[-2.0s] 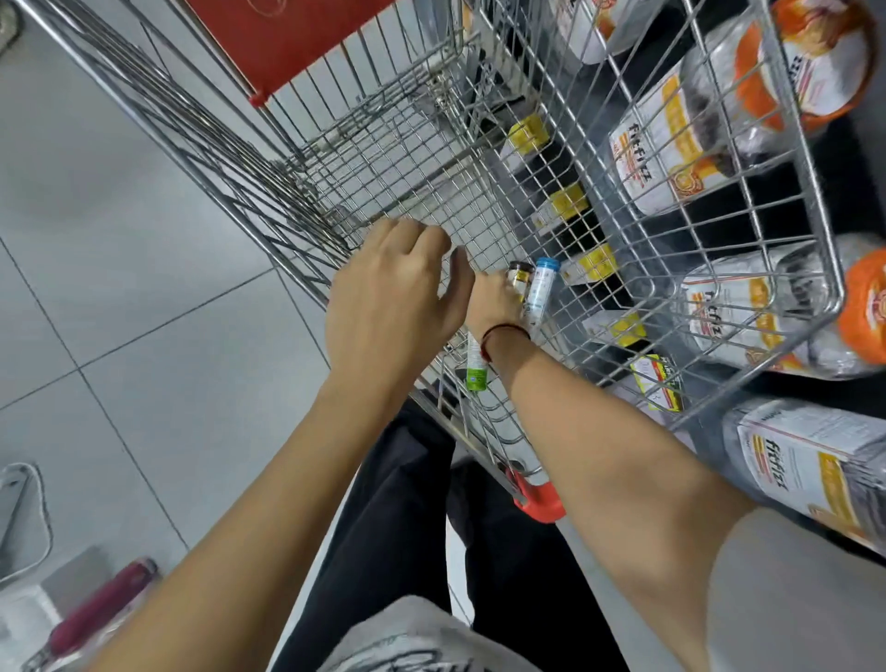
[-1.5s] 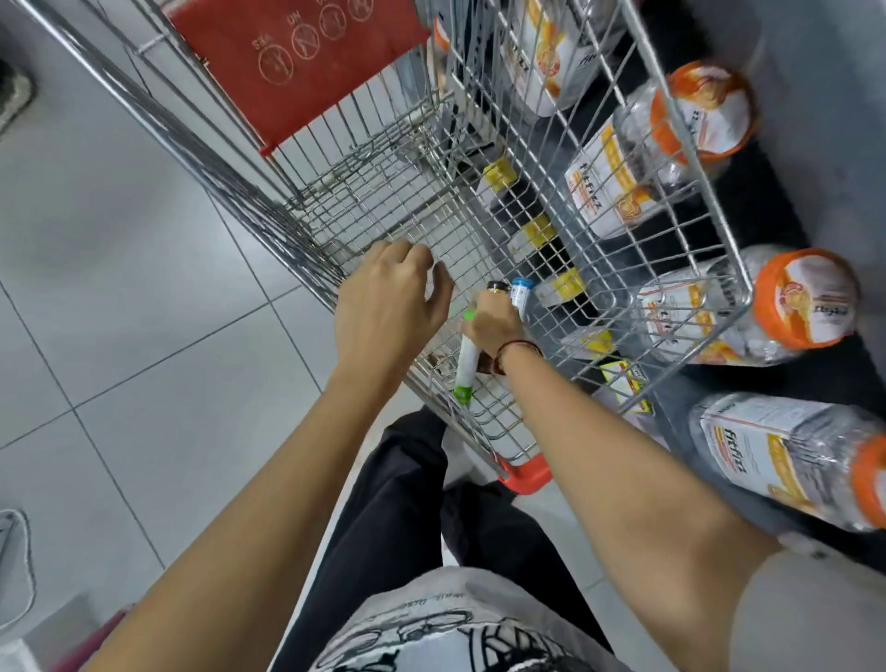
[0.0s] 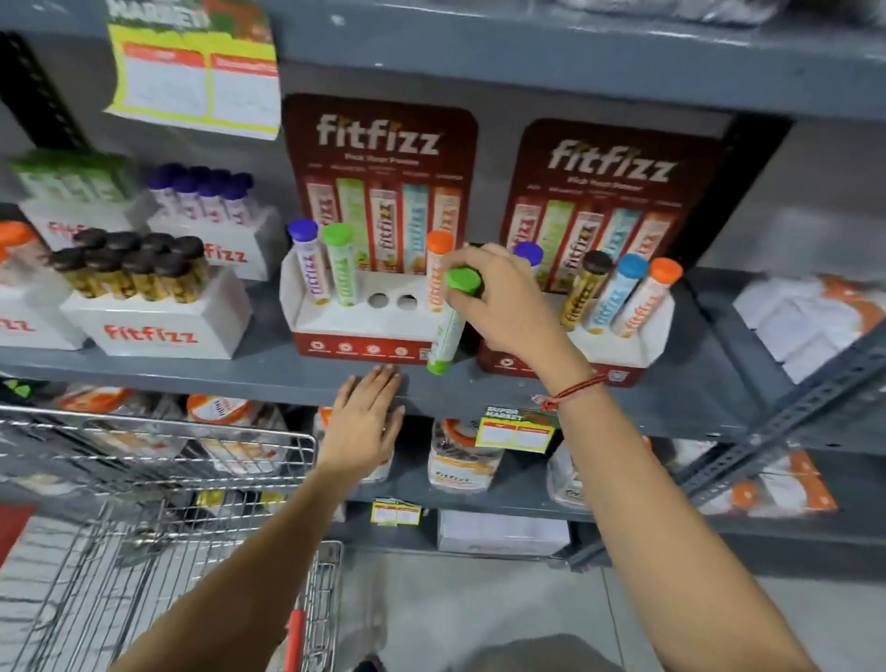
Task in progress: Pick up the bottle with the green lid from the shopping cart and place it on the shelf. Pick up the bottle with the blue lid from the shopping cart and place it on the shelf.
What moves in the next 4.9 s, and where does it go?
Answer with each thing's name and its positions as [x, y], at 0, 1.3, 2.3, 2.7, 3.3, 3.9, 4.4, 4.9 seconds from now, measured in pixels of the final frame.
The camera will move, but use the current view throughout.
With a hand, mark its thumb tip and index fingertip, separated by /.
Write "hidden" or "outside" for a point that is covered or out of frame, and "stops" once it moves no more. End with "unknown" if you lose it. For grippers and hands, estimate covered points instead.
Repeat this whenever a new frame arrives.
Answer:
white tube with green lid: [451, 321] [556, 279] [549, 289] [549, 279] stops
white tube with blue lid: [262, 573] [262, 573] [262, 573] [262, 573] [262, 573] [262, 573] [274, 579] [238, 531]
left hand: [399, 407]/[393, 383] [459, 421]/[455, 384] [456, 423]/[455, 382] [377, 400]/[379, 383] [75, 633]/[75, 613] [100, 657]/[98, 650] [99, 656]/[100, 652] [105, 651]/[102, 643]
right hand: [449, 291]/[442, 267] [568, 254]/[539, 223] [568, 278]/[531, 237] [476, 280]/[464, 264] [204, 528]/[198, 529] [248, 567]/[255, 549] [245, 559]/[254, 537] [224, 513]/[218, 491]

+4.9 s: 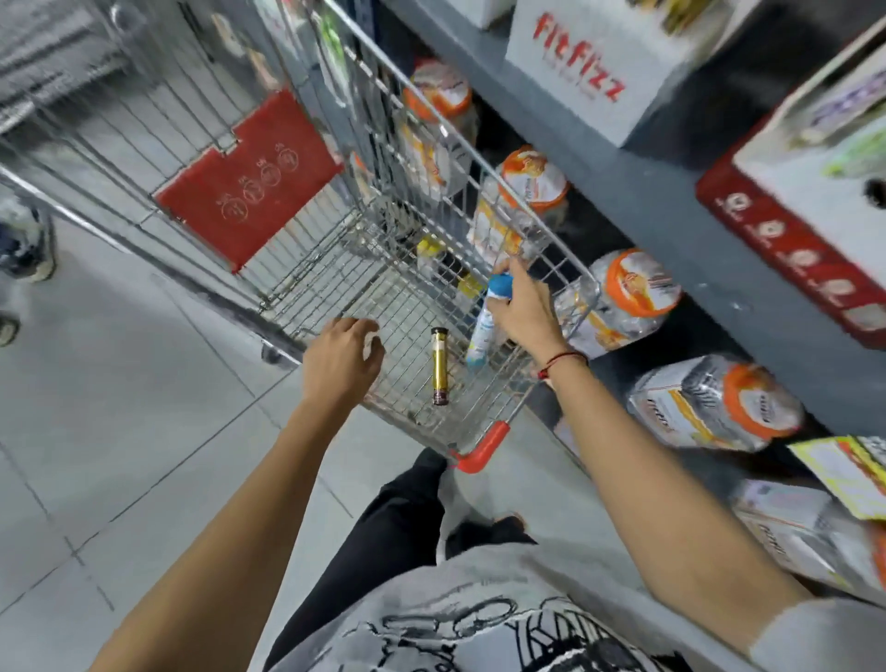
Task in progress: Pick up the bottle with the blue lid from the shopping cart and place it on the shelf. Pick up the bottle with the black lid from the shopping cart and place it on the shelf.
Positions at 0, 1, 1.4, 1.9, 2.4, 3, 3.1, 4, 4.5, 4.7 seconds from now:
white tube with blue lid: [487, 321] outside outside outside outside outside outside hidden hidden hidden
left hand: [375, 337]/[373, 328] [713, 333]/[751, 293] [721, 331]/[762, 290] [727, 329]/[771, 286] [719, 330]/[764, 288] [724, 330]/[766, 290] [719, 325]/[756, 287] [378, 340]/[376, 315] [375, 346]/[370, 331] [374, 346]/[371, 336]
right hand: [492, 300]/[497, 277] outside outside outside outside outside outside [457, 334]/[456, 335] [428, 336]/[441, 337] [422, 337]/[443, 328]

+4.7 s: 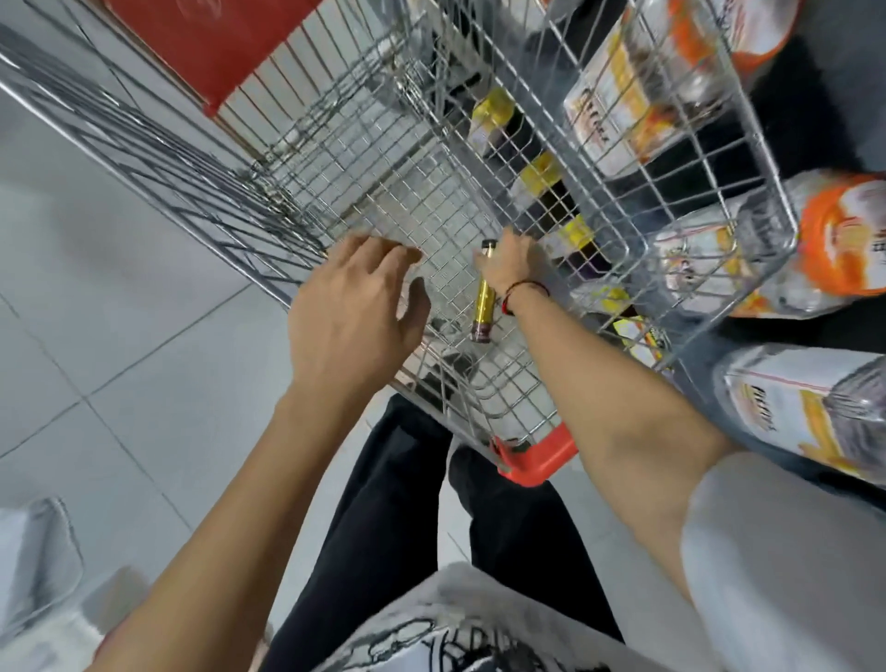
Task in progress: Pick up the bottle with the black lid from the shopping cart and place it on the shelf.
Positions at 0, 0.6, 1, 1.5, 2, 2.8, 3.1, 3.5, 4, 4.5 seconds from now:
gold tube with black lid: [485, 294] [535, 292] outside hidden hidden hidden hidden hidden hidden hidden
left hand: [415, 280]/[411, 259] [420, 285]/[417, 269] [585, 227]/[586, 161] outside outside outside outside outside outside outside
right hand: [475, 250]/[505, 238] [535, 248]/[552, 240] outside unknown

